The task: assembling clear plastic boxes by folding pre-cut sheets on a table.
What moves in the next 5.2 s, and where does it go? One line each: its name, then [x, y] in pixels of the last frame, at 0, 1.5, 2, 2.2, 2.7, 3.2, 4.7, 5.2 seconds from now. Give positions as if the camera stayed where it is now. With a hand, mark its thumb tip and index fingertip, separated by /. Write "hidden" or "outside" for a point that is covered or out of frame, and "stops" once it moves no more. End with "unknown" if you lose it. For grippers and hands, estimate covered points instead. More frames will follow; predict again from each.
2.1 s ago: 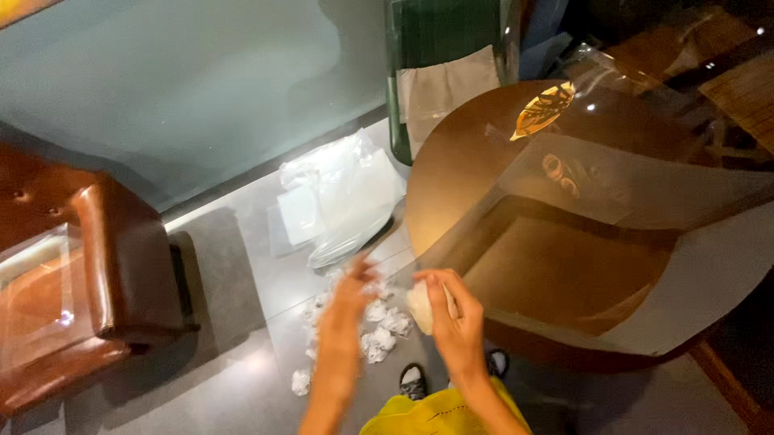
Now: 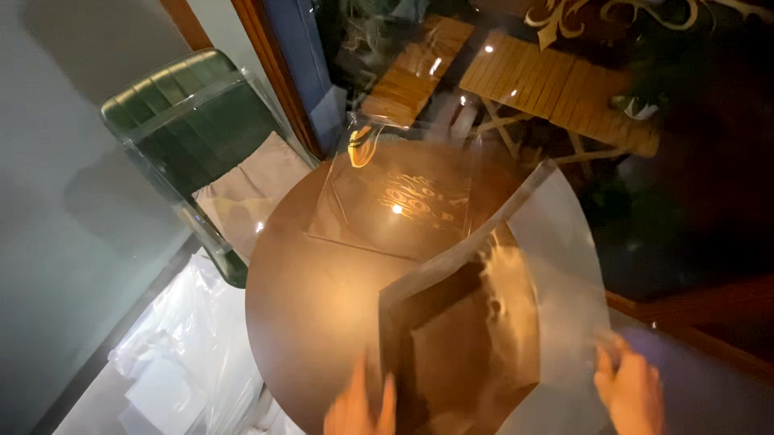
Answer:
large folded clear plastic box sheet: [490, 320] [399, 339] [391, 342] [398, 332] [397, 331] [395, 335] [398, 334] [403, 330]
left hand: [392, 378]/[363, 345] [274, 411]/[252, 366] [285, 235]/[292, 223] [307, 244]/[310, 241] [311, 247]/[313, 250] stops
right hand: [602, 350]/[608, 335] [509, 277]/[513, 274] [338, 251]/[333, 246] [317, 244]/[315, 242] [298, 241]/[297, 242] [298, 245]/[293, 243] [322, 250]/[305, 251] [326, 242]/[317, 245]

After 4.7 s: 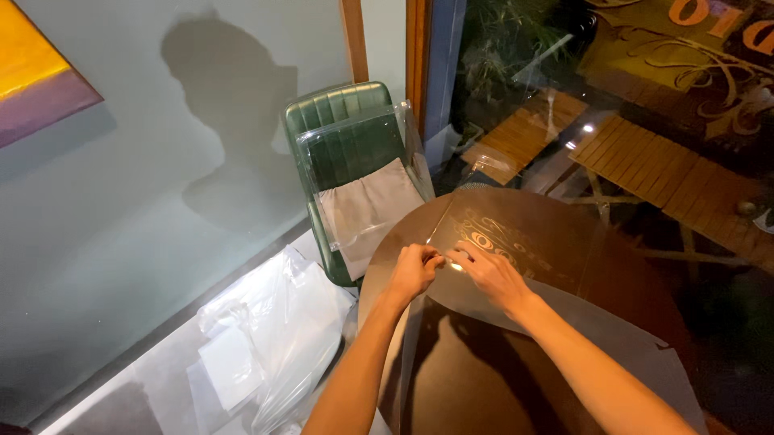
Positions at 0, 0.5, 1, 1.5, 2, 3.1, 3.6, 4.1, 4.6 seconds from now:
large folded clear plastic box sheet: [532, 356] [531, 356] [530, 358] [524, 365] [511, 366] [533, 375] [519, 356] [513, 369] [531, 384]
thin translucent protective film: hidden hidden [462, 279] [482, 319] [517, 359] [607, 366] [577, 356] [616, 415] [637, 406]
left hand: [441, 259]/[442, 265] [441, 260]/[441, 264] [441, 261]/[442, 266] [439, 266]/[439, 277] [416, 259]/[418, 267] [418, 280]/[408, 283] [514, 302]/[505, 301] [476, 286]/[472, 284] [435, 296]/[434, 300]
right hand: [466, 261]/[453, 258] [462, 257]/[456, 257] [465, 289]/[469, 289] [498, 348]/[479, 345] [529, 416]/[517, 382] [621, 371]/[654, 365] [595, 386]/[604, 389] outside outside/[720, 425]

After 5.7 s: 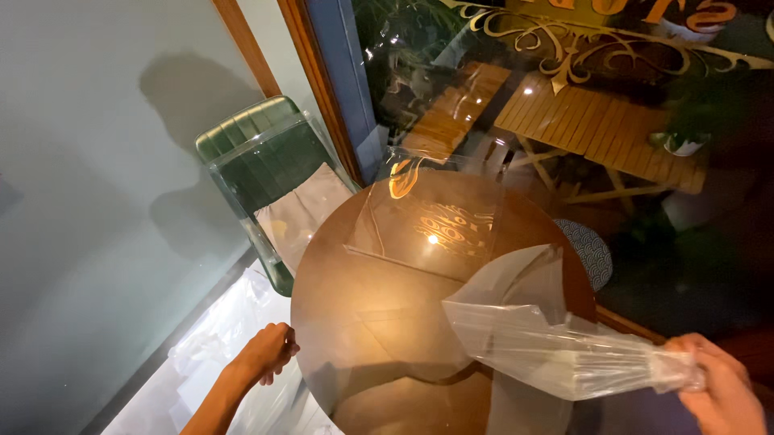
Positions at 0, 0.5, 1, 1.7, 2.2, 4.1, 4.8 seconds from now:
large folded clear plastic box sheet: [435, 350] [450, 361] [450, 348] [429, 333] [430, 317] [452, 327] [451, 323]
thin translucent protective film: [556, 344] [585, 339] [612, 333] [508, 326] [492, 313] [729, 355] [419, 331]
left hand: [281, 351]/[283, 357] [270, 355]/[271, 363] [267, 349]/[267, 359] [351, 306]/[338, 277] [413, 263]/[402, 263] [381, 258]/[379, 252] [414, 299]/[430, 301]

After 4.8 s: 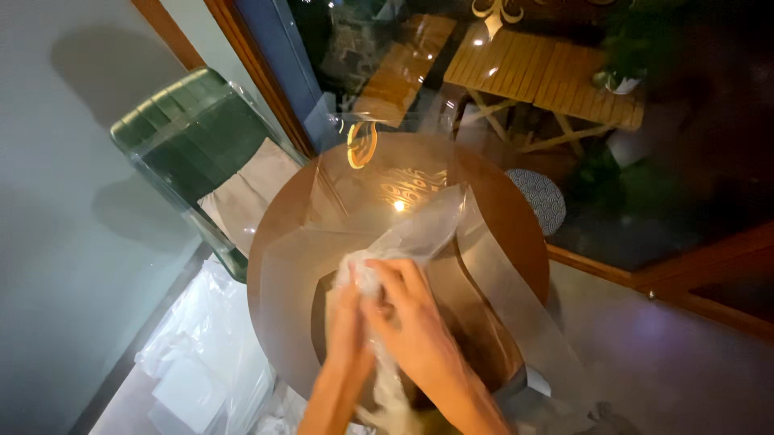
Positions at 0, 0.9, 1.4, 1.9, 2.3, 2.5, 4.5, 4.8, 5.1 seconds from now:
large folded clear plastic box sheet: [411, 308] [411, 308] [411, 308] [411, 308] [411, 308] [411, 308] outside [382, 388] [380, 401]
thin translucent protective film: [369, 302] [381, 305] [422, 328] [399, 305] [427, 290] hidden hidden hidden hidden
left hand: [362, 270]/[379, 269] [376, 280]/[406, 287] [419, 324]/[419, 288] [413, 287]/[410, 267] [417, 324]/[427, 309] [325, 390]/[286, 371] outside/[282, 432] outside/[289, 414] outside/[253, 429]
right hand: [376, 315]/[365, 282] [397, 332]/[384, 286] [433, 301]/[415, 316] unknown

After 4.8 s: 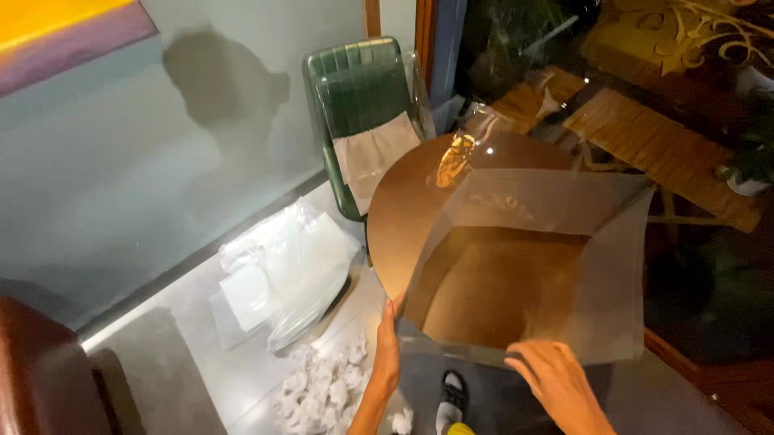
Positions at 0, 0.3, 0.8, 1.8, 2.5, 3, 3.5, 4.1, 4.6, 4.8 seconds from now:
large folded clear plastic box sheet: [520, 272] [531, 266] [554, 285] [574, 223] [572, 206] [571, 205] [566, 206] [562, 204] [557, 199] [555, 200]
left hand: [386, 301]/[408, 286] [407, 291]/[410, 262] [474, 265]/[476, 275] [543, 224]/[547, 224] [555, 190]/[560, 191] [573, 169]/[576, 174] [583, 172]/[583, 172] [579, 172]/[577, 173] [571, 171]/[573, 173] [572, 174]/[573, 171]
right hand: [511, 364]/[513, 347] [536, 343]/[532, 343] [603, 307]/[597, 322] [563, 230]/[549, 231] [581, 183]/[575, 191] [601, 171]/[594, 174] [581, 184]/[579, 184] [576, 185]/[575, 182] [572, 183]/[561, 172] [570, 182]/[559, 167]

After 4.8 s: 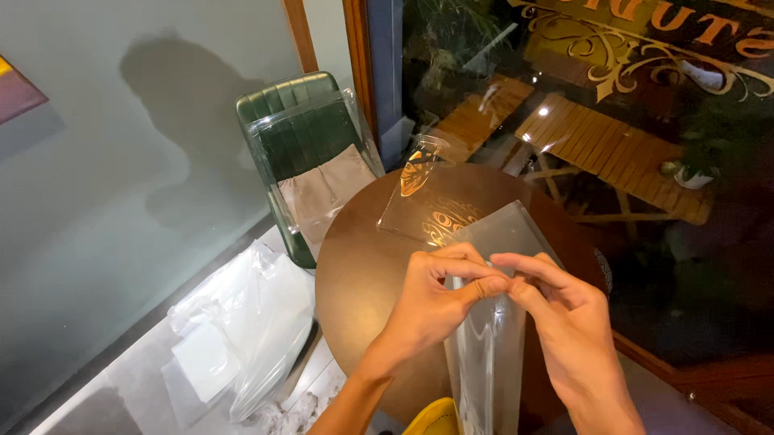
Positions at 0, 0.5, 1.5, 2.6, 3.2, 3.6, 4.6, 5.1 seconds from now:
large folded clear plastic box sheet: [490, 317] [490, 317] [480, 311] [462, 300] [472, 297] stops
left hand: [506, 282]/[507, 278] [506, 277]/[507, 275] [483, 257]/[486, 258] [434, 230]/[439, 232] [447, 246]/[450, 249] [451, 250]/[453, 254] stops
right hand: [507, 282]/[494, 262] [507, 280]/[495, 256] [505, 268]/[501, 256] [471, 246]/[470, 244] [469, 255]/[467, 256] [481, 266]/[480, 269] [480, 254]/[472, 265] [506, 270]/[488, 278]

